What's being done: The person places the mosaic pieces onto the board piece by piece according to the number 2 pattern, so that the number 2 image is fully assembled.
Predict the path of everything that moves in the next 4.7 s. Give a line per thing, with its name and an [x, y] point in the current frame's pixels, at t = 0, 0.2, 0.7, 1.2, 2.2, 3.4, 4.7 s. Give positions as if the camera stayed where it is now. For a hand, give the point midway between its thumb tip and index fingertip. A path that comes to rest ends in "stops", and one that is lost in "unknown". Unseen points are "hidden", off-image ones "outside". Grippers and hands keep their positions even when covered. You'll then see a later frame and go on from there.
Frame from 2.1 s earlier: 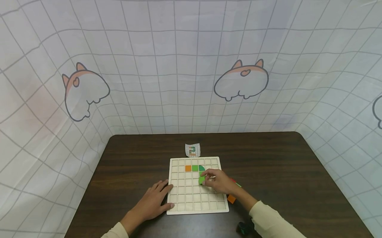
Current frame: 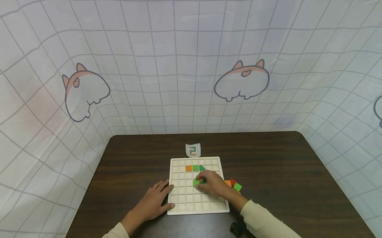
right hand: [195, 181] [195, 181] [195, 180] [195, 179] [196, 179] [225, 176] [229, 179]

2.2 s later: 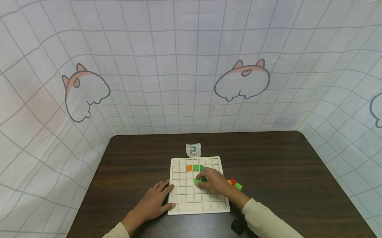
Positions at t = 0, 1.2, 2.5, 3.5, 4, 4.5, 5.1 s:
red quarter-circle tile: [234, 181] hidden [234, 181] [234, 177] [230, 177] [224, 179] [216, 179]
right hand: [196, 179] [226, 176] [229, 178] [227, 176] [223, 177] [219, 180] [213, 179]

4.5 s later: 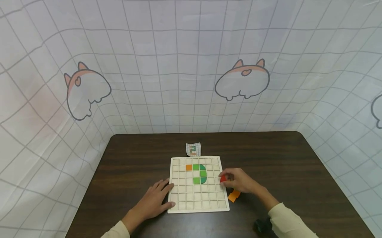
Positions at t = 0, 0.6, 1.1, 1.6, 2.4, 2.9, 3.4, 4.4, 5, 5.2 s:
red quarter-circle tile: [223, 178] [216, 179] [209, 179] [202, 179] [195, 180] [191, 181] stops
right hand: [218, 179] [213, 178] [205, 178] [200, 179] [193, 178] [189, 180] stops

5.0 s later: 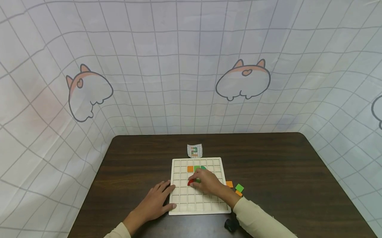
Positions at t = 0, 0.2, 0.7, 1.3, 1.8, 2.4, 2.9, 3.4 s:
right hand: [189, 180] [189, 180] [189, 180] [190, 181] [190, 181] [199, 175] [225, 176] [235, 184]

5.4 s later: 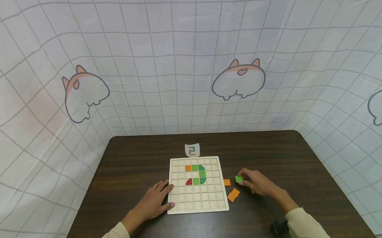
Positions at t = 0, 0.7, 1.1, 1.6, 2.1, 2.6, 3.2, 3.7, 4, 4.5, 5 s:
light green square tile: [239, 179] [221, 180] [206, 183] [192, 187] [189, 188] stops
right hand: [235, 178] [219, 179] [205, 182] [191, 185] [188, 186] [188, 186] [188, 186] [190, 185] [203, 179] [225, 179] [224, 179]

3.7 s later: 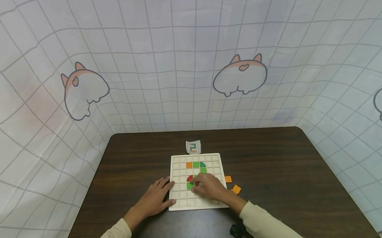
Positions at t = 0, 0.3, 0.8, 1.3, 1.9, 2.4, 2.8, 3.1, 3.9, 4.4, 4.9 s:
orange square tile: [228, 179] [228, 179] [228, 179] [228, 180] [229, 180] [229, 182] [228, 178] [221, 178] [200, 188] [193, 192] [190, 194]
right hand: [191, 183] [204, 177] [226, 176] [225, 176] [225, 178] [224, 179] [221, 178] [215, 177] [196, 188] [191, 192] [188, 192]

